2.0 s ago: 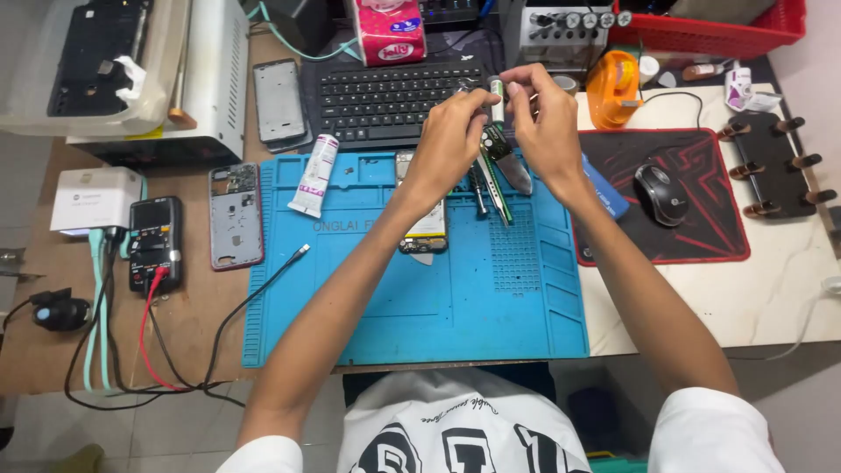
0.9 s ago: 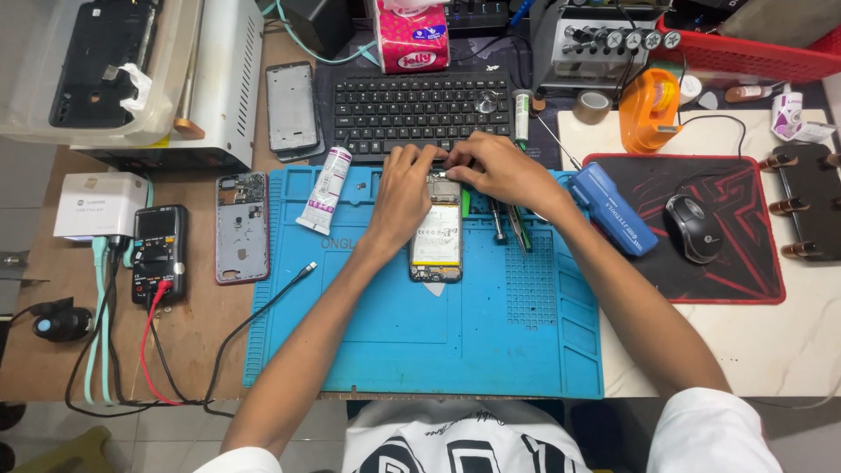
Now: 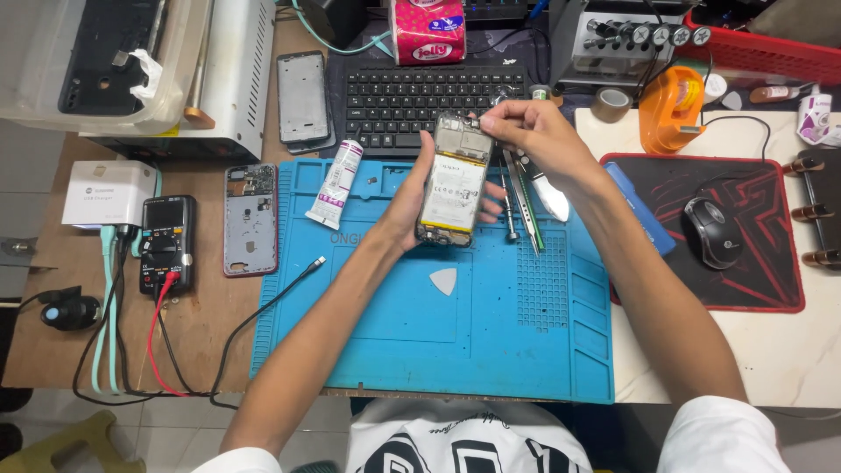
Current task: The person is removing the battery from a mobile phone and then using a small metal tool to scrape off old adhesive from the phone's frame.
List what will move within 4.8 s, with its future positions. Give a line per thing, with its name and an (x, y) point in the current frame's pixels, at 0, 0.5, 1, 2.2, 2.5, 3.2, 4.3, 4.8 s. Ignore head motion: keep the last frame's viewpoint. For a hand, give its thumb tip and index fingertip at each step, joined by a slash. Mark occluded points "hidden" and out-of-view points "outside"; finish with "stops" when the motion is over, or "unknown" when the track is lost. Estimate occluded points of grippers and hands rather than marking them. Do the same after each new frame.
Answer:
opened smartphone with black screen: (455, 180) (431, 162) (445, 173) (453, 213) stops
white phone battery with yellow edges: (453, 193) (433, 175) (445, 185) (454, 221) stops
black phone back cover: (110, 55) (110, 55) (110, 55) (110, 55) (110, 55) (95, 48) (98, 52) (95, 59)
left hand: (424, 134)/(499, 164) (392, 137)/(464, 149) (412, 130)/(462, 146) (252, 95)/(263, 99) (80, 69)/(50, 41) (66, 59)/(64, 21) (75, 60)/(71, 29) unknown
right hand: (475, 120)/(471, 128) (460, 125)/(452, 110) (464, 130)/(464, 95) (302, 99)/(304, 98) (122, 42)/(108, 45) (129, 4)/(121, 20) (219, 79)/(221, 84) (372, 176)/(372, 175)

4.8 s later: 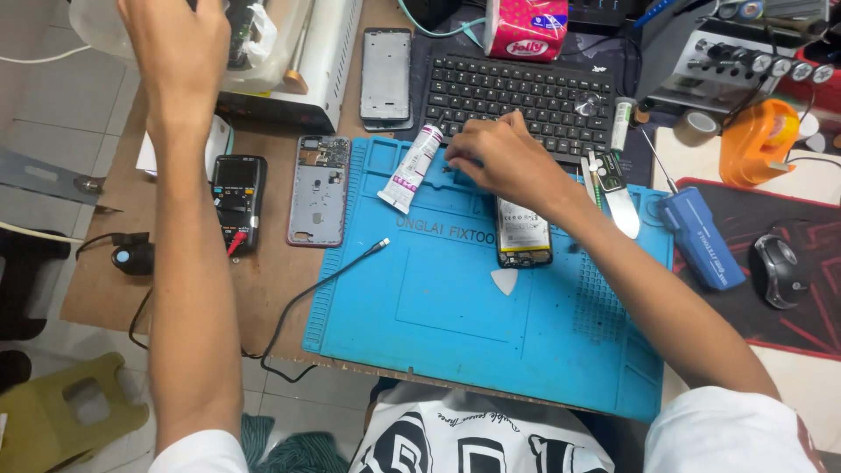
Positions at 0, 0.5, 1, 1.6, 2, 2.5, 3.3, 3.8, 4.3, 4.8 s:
grey phone frame with black rim: (386, 75) (386, 75) (386, 75) (384, 54) (387, 48) (392, 71) (395, 18) (394, 18) (396, 23) (387, 72)
right hand: (453, 165)/(452, 164) (449, 172)/(454, 169) (448, 109)/(443, 104) (433, 95)/(432, 96) (406, 110)/(405, 114) (424, 88)/(423, 90) (427, 79)/(426, 81) (413, 93)/(410, 96) (410, 86)/(414, 82) (445, 76)/(453, 78)

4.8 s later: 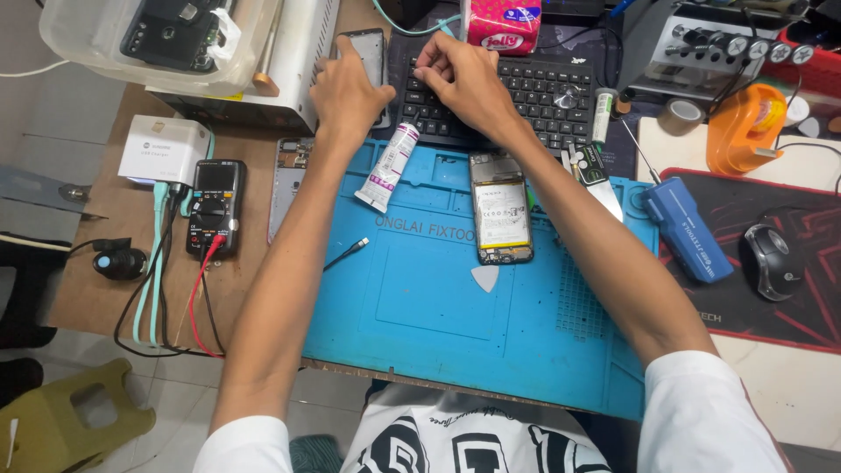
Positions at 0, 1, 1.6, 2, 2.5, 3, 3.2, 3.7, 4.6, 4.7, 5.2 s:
opened smartphone with black screen: (501, 208) (501, 208) (505, 214) (536, 180) (511, 147) (506, 148) (511, 150) (514, 151) (476, 130) (469, 122) (454, 108)
white phone battery with yellow edges: (502, 215) (502, 215) (508, 221) (546, 195) (524, 159) (522, 159) (530, 160) (538, 160) (567, 182) (578, 182) (571, 152)
left hand: (391, 89)/(342, 46) (486, 131)/(480, 126) (498, 147)/(500, 143) (519, 97)/(556, 120) (480, 108)/(543, 131) (473, 116)/(537, 133) (479, 113)/(544, 138) (487, 115)/(548, 147) (438, 104)/(501, 118) (427, 98)/(491, 103) (408, 86)/(472, 81)
right hand: (417, 72)/(423, 73) (518, 152)/(518, 150) (513, 160)/(512, 146) (550, 122)/(542, 115) (552, 113)/(558, 94) (545, 124)/(538, 107) (548, 126)/(547, 118) (550, 131)/(552, 130) (539, 187)/(541, 174) (544, 185)/(543, 174) (547, 142)/(548, 128)

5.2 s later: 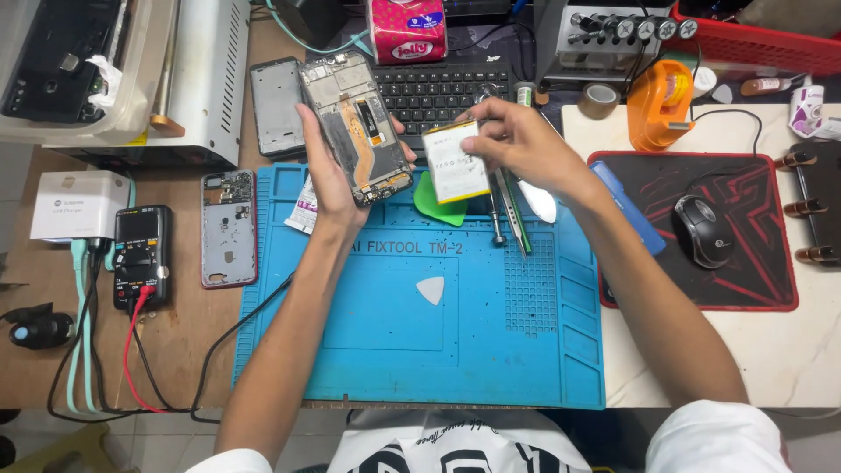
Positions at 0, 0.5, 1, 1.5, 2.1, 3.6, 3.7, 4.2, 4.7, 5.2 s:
opened smartphone with black screen: (356, 127) (367, 132) (363, 132) (378, 146) (389, 148) (390, 148) (391, 148) (392, 152) (390, 149) (411, 155)
white phone battery with yellow edges: (456, 162) (406, 214) stops
left hand: (304, 112)/(374, 97) (313, 120)/(389, 102) (315, 119)/(377, 93) (346, 123)/(392, 118) (348, 125)/(429, 115) (334, 136)/(419, 177) (334, 137)/(423, 177) (334, 137)/(421, 181) (329, 126)/(413, 125) (364, 129)/(455, 155)
right hand: (464, 146)/(464, 132) (422, 185)/(409, 169) (438, 137)/(428, 123) (403, 189)/(399, 187) (398, 203)/(392, 200) (396, 213)/(398, 210) (395, 212)/(397, 210) (396, 210)/(398, 207) (425, 206)/(389, 212) (436, 145)/(434, 135)

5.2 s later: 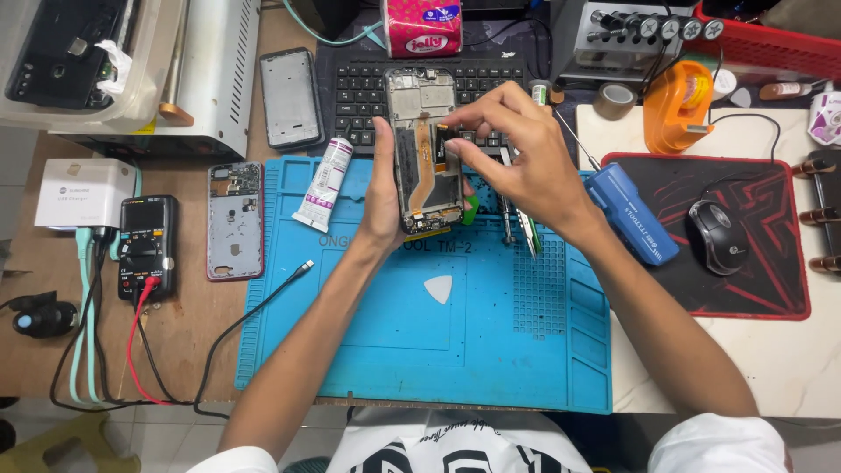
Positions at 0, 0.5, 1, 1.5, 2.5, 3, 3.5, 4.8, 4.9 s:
opened smartphone with black screen: (426, 151) (393, 127) (399, 115) (406, 107) (375, 129) (458, 198) (453, 197) (455, 202) (433, 183)
flat metal pry tool with black printed handle: (543, 179) (543, 179) (543, 179) (543, 179) (543, 179) (543, 179) (544, 164) (623, 75) (563, 103)
left hand: (378, 123)/(470, 152) (345, 119)/(406, 98) (386, 111)/(358, 67) (383, 109)/(356, 57) (358, 90)/(381, 67) (433, 143)/(494, 166) (402, 135)/(493, 138) (403, 153)/(483, 138) (363, 134)/(457, 116)
right hand: (452, 141)/(450, 131) (414, 177)/(426, 130) (420, 181)/(420, 138) (443, 164)/(427, 140) (477, 135)/(460, 131) (558, 143)/(551, 148) (534, 164)/(553, 155) (535, 105)/(527, 102) (504, 142)/(500, 143)

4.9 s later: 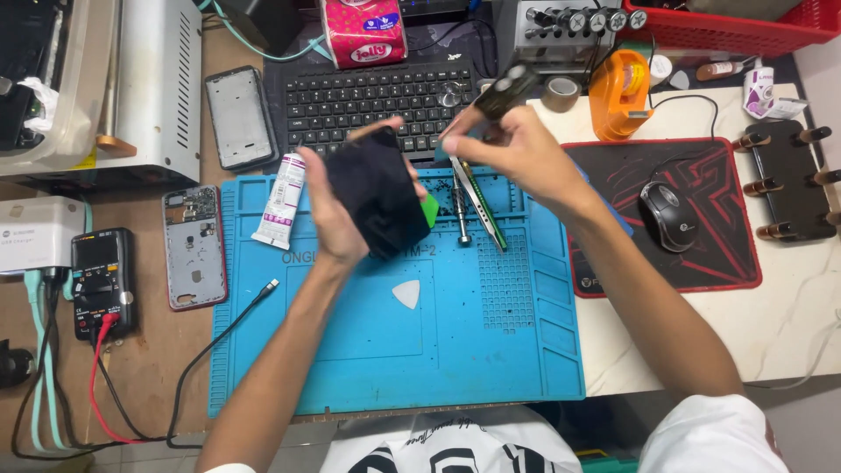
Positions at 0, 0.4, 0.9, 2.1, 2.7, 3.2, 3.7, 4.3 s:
opened smartphone with black screen: (378, 193) (276, 155) (273, 155) (411, 188) (391, 181) (415, 208) (416, 209) (386, 227)
white phone battery with yellow edges: (360, 220) (360, 220) (379, 213) (506, 174) (495, 174) (495, 174) (491, 180) (477, 165)
flat metal pry tool with black printed handle: (489, 105) (390, 184) (395, 167) (532, 116) (495, 90) (454, 161) (444, 185) (375, 223)
green plastic pry pick: (410, 208) (410, 208) (416, 228) (519, 199) (502, 192) stops
left hand: (299, 152)/(397, 125) (165, 131)/(268, 70) (160, 133)/(267, 69) (359, 139)/(439, 124) (328, 128)/(418, 112) (370, 136)/(463, 151) (377, 138)/(461, 161) (341, 145)/(438, 176)
right hand: (446, 146)/(444, 147) (382, 209)/(388, 208) (382, 199)/(385, 202) (503, 151)/(503, 148) (466, 145)/(470, 129) (453, 195)/(470, 202) (492, 193)/(512, 149) (503, 161)/(512, 153)

